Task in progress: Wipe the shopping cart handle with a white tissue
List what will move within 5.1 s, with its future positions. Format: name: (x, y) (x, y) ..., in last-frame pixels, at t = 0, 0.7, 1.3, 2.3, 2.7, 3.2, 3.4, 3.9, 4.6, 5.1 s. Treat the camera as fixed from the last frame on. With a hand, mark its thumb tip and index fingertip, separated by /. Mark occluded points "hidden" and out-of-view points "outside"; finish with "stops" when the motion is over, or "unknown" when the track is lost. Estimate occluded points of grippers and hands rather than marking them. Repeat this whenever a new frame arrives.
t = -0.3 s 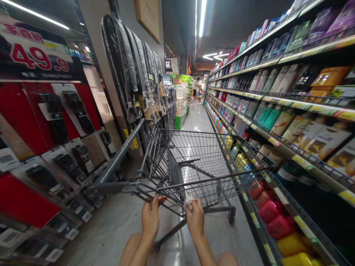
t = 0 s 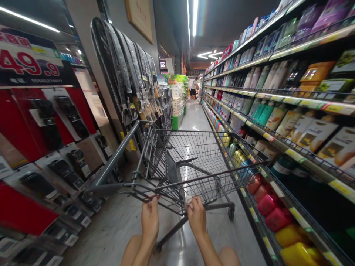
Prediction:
white tissue: (189, 201) (202, 191) (200, 188) (192, 192) (188, 197) (198, 206) (200, 200) (191, 193) (198, 201) (208, 200)
left hand: (156, 198)/(154, 197) (180, 198)/(178, 195) (181, 197)/(177, 189) (173, 192)/(173, 191) (166, 195)/(165, 194) (164, 196)/(163, 194) stops
right hand: (192, 206)/(187, 204) (200, 192)/(199, 191) (200, 191)/(197, 186) (192, 192)/(190, 190) (187, 198)/(185, 195) (199, 209)/(196, 207) (199, 204)/(197, 201) (190, 193)/(188, 194) (196, 202)/(193, 203) (208, 199)/(207, 199)

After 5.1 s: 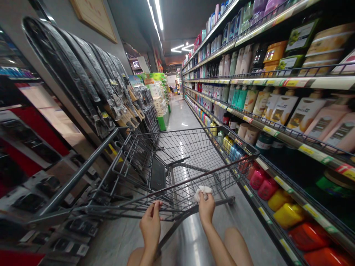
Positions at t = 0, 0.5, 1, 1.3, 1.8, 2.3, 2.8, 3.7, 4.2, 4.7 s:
white tissue: (202, 192) (199, 187) (201, 192) (200, 194) (199, 204) (187, 200) (189, 210) (194, 210) (180, 211) (178, 209)
right hand: (202, 192)/(202, 192) (191, 188)/(194, 187) (196, 193)/(197, 191) (197, 196)/(196, 194) (195, 203)/(197, 206) (183, 201)/(184, 204) (184, 210)/(187, 209) (187, 208)/(191, 211) (173, 209)/(176, 211) (173, 211)/(175, 211)

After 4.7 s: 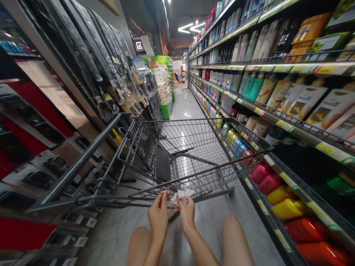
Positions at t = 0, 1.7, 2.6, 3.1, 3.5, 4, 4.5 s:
white tissue: (181, 196) hidden (205, 182) (206, 186) (210, 191) (205, 194) (208, 191)
left hand: (166, 194)/(167, 192) (167, 194)/(167, 192) (167, 193)/(165, 192) (167, 193)/(164, 192) (162, 194)/(160, 191) (152, 195)/(150, 192) (171, 199)/(167, 191)

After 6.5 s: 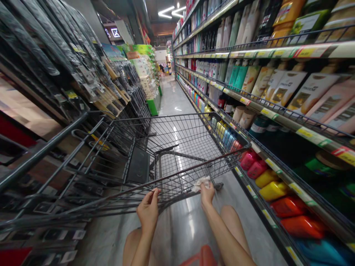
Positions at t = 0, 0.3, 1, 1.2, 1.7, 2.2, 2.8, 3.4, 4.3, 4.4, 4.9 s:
white tissue: (202, 183) (203, 183) (204, 184) (202, 183) (198, 176) (199, 179) (200, 179) (206, 179) (208, 172) stops
gray wire shopping cart: (156, 160) (154, 161) (154, 163) (154, 163) (154, 163) (156, 163) (156, 162) (161, 162) (165, 159) stops
left hand: (157, 191)/(157, 190) (157, 191)/(156, 190) (157, 191)/(157, 189) (157, 191)/(158, 189) (157, 191)/(157, 189) (157, 191)/(157, 190) (157, 192)/(156, 190) (174, 194)/(174, 183) (189, 191)/(195, 181) (188, 191)/(195, 180) (177, 194)/(184, 182)

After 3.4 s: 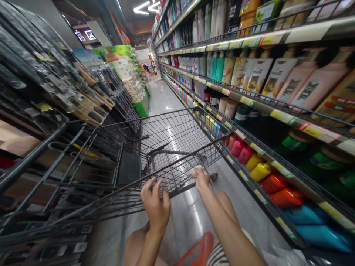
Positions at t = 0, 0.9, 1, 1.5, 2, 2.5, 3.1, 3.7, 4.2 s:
white tissue: (196, 171) (197, 164) (197, 164) (195, 164) (198, 159) (201, 153) (201, 157) (204, 154) (206, 152)
left hand: (163, 189)/(162, 179) (180, 185)/(185, 175) (180, 185)/(185, 174) (169, 189)/(174, 177) (167, 181)/(174, 174) (169, 179)/(172, 172) (171, 180)/(172, 175) (169, 181)/(172, 175) (167, 186)/(170, 177)
right hand: (195, 168)/(198, 169) (195, 165)/(196, 162) stops

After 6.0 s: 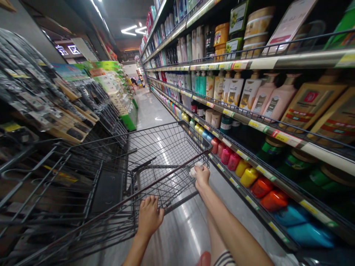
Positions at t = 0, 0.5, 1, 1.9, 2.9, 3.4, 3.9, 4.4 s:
white tissue: (198, 173) (192, 175) (185, 178) (123, 208) (161, 171) (106, 212) (109, 219) (149, 193)
gray wire shopping cart: (133, 180) (131, 183) (129, 183) (119, 190) (132, 178) (117, 179) (126, 174) (127, 167)
left hand: (158, 207)/(159, 198) (159, 206)/(160, 198) (160, 212)/(161, 197) (116, 234)/(108, 226) (153, 211)/(147, 201) unknown

